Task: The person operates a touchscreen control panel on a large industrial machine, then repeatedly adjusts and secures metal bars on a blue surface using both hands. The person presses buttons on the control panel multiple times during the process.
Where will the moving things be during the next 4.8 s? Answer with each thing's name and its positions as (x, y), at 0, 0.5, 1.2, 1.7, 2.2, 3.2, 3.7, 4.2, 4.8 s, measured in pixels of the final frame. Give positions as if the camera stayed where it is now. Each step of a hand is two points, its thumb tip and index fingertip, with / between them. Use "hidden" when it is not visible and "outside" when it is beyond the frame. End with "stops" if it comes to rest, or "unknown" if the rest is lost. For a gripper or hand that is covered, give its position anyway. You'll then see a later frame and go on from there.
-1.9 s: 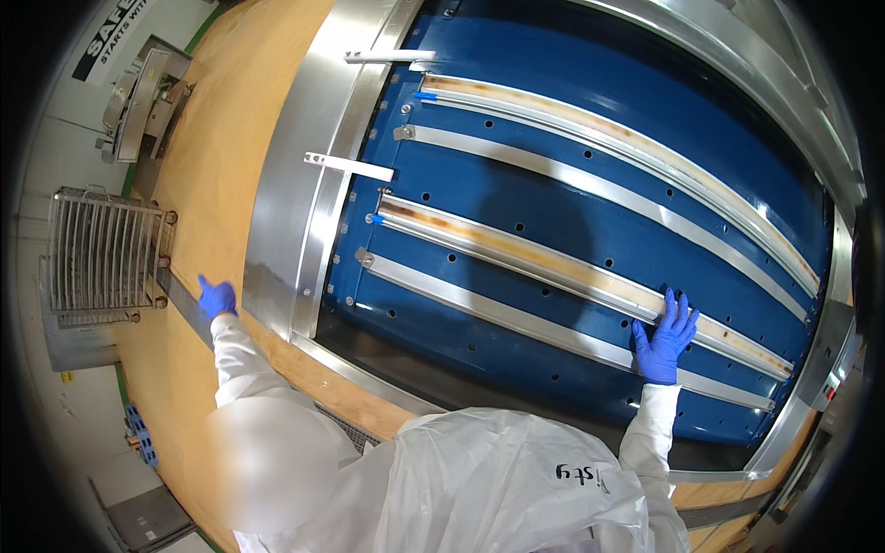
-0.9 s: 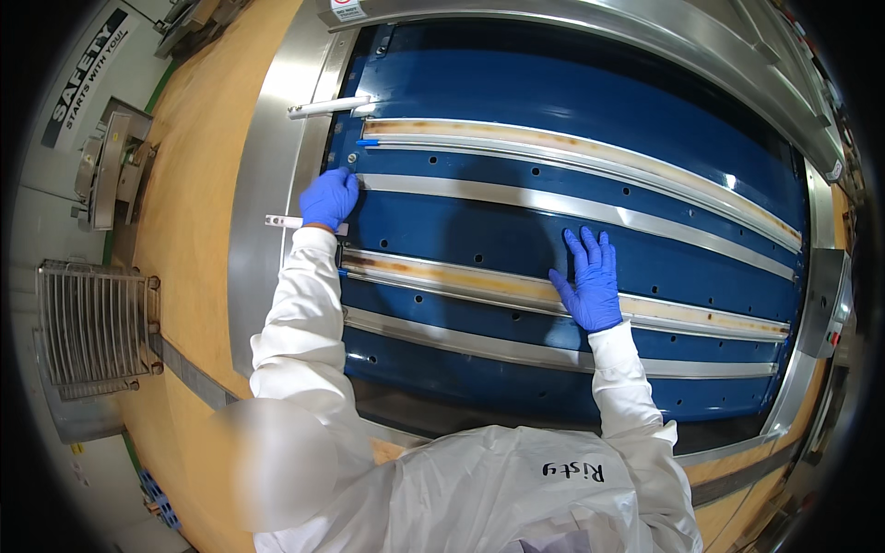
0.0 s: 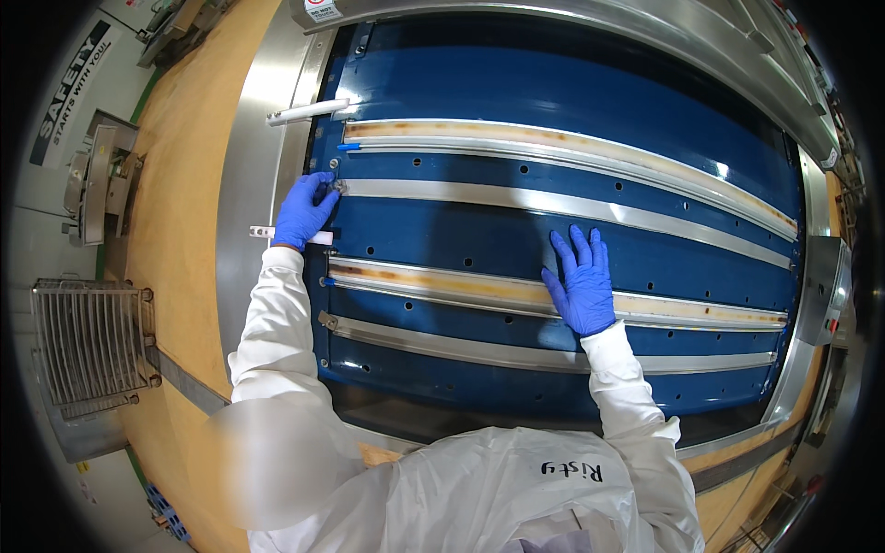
left hand: (333, 187)/(331, 178) (337, 191)/(343, 175) (350, 173)/(335, 177) (344, 178)/(335, 176) (390, 250)/(392, 237) (434, 311)/(419, 296) (437, 327)/(431, 309) (546, 361)/(544, 344) (607, 368)/(609, 356)

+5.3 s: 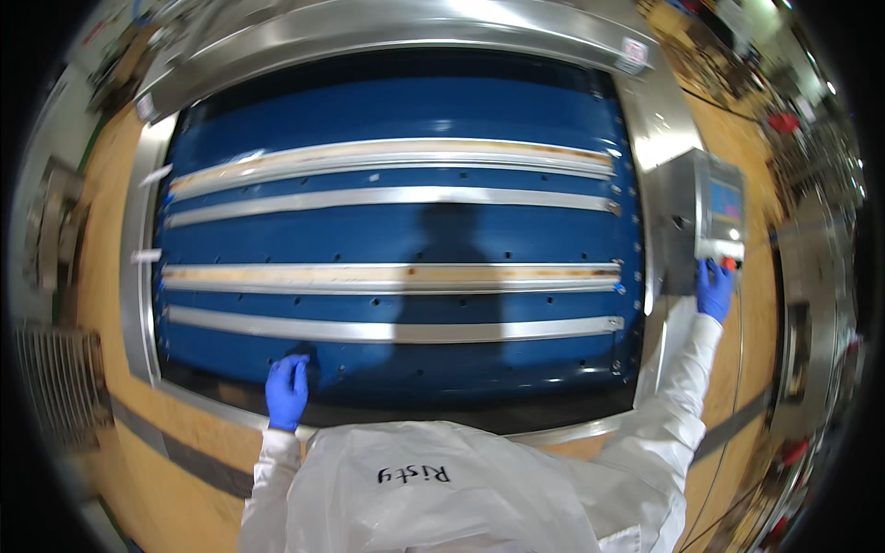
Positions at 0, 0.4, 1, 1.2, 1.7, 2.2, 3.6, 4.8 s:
left hand: (301, 364)/(304, 359) (295, 405)/(301, 416) (282, 405)/(286, 416) (286, 400)/(289, 411) (271, 409)/(276, 421) (275, 405)/(280, 418) (176, 253)/(178, 261) (184, 225)/(182, 222)
right hand: (703, 263)/(711, 261) (723, 257)/(715, 259) (735, 251)/(728, 253) (743, 255)/(737, 256) (718, 263)/(714, 272) (765, 256)/(762, 255) (357, 277)/(377, 240) (312, 241)/(309, 212)

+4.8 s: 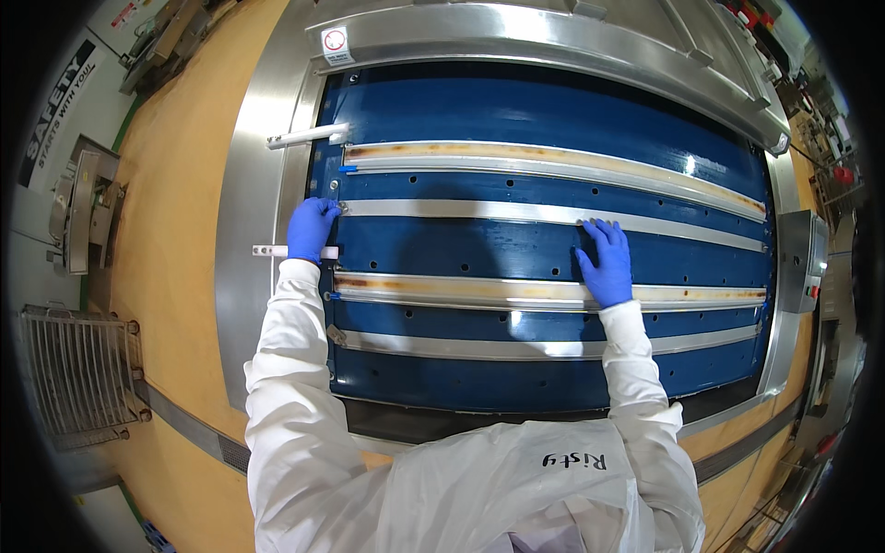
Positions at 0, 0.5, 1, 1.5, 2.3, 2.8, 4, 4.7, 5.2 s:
left hand: (338, 209)/(332, 203) (341, 201)/(335, 201) (339, 203)/(342, 189) (335, 207)/(343, 196) (327, 204)/(337, 189) (328, 207)/(335, 193) (339, 203)/(325, 202) (329, 191)/(330, 190) (322, 200)/(326, 196)
right hand: (581, 253)/(587, 222) (564, 223)/(567, 219) stops

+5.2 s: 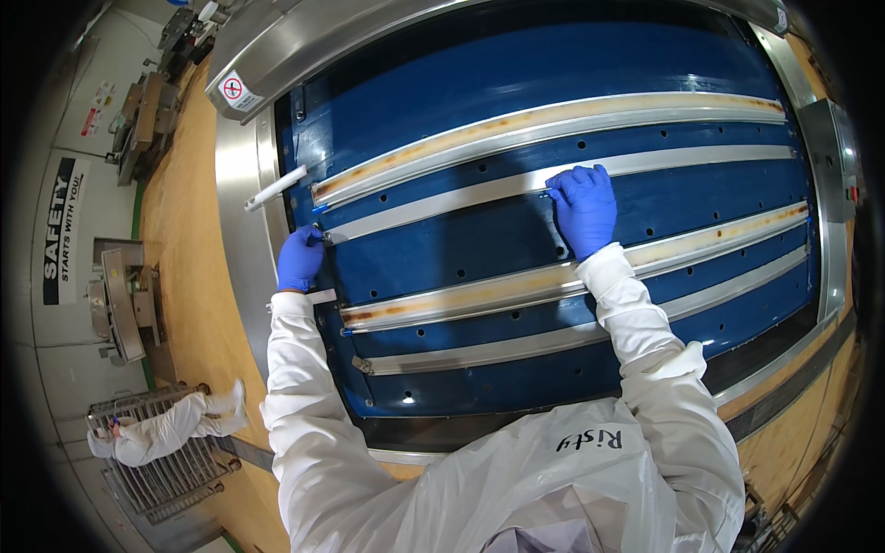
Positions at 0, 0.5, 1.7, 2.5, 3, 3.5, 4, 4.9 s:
left hand: (315, 241)/(318, 235) (323, 232)/(322, 230) (360, 260)/(348, 243) (641, 236)/(637, 220) (691, 181)/(686, 154) (702, 164)/(698, 160) (704, 164)/(701, 160) (703, 154)/(700, 150)

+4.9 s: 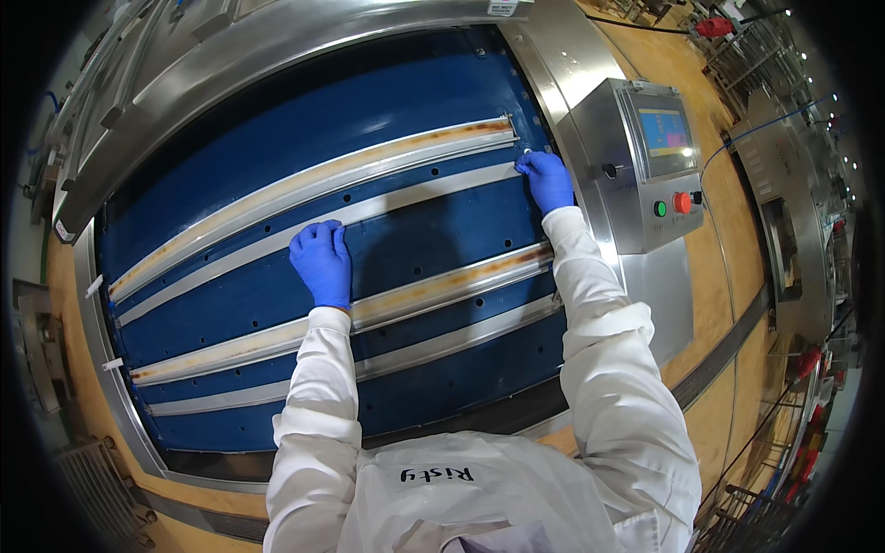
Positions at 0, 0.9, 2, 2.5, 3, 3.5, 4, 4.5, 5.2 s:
left hand: (339, 227)/(336, 225) (345, 233)/(342, 230) (350, 251)/(341, 239) (352, 252)/(340, 239) (353, 248)/(343, 238) (352, 240)/(334, 226) (302, 357)/(296, 341) (303, 426)/(296, 414) (333, 442)/(344, 443)
right hand: (521, 164)/(520, 161) (531, 156)/(539, 170) (530, 62)/(534, 56) (527, 59)/(530, 56) (589, 87)/(591, 80) (689, 402)/(703, 402) (634, 220)/(652, 203) (669, 173)/(670, 172) (664, 193)/(662, 185)

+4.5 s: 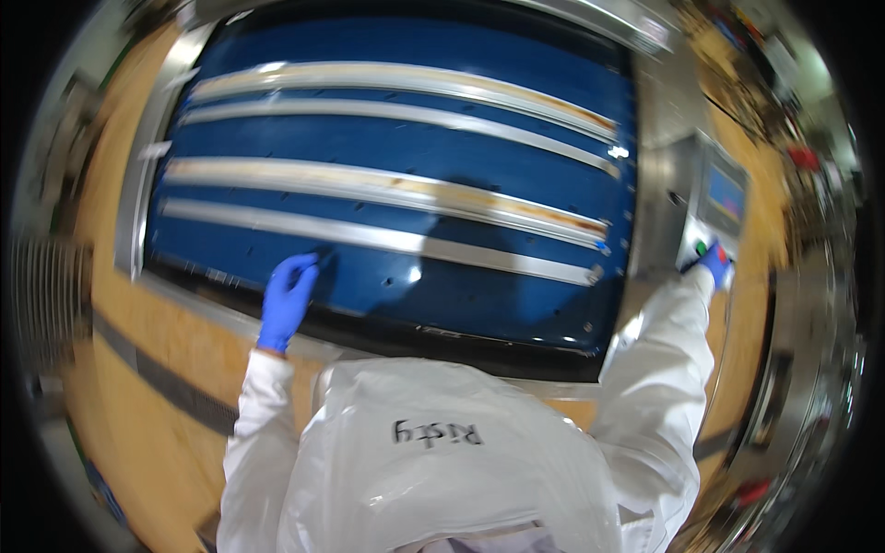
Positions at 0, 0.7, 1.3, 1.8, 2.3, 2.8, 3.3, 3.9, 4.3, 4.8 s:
left hand: (314, 271)/(314, 259) (326, 309)/(336, 316) (333, 311)/(340, 318) (318, 322)/(325, 333) (313, 319)/(315, 336) (307, 319)/(310, 337) (304, 319)/(308, 335) (350, 284)/(351, 299) (449, 202)/(447, 198) (464, 162)/(461, 128)
right hand: (715, 236)/(716, 237) (705, 246)/(706, 241) (724, 243)/(727, 249) (709, 242)/(708, 247) (713, 241)/(720, 252) (711, 239)/(720, 249) (750, 245)/(743, 250) (660, 196)/(658, 194) (596, 177)/(608, 168) (597, 156)/(605, 170)

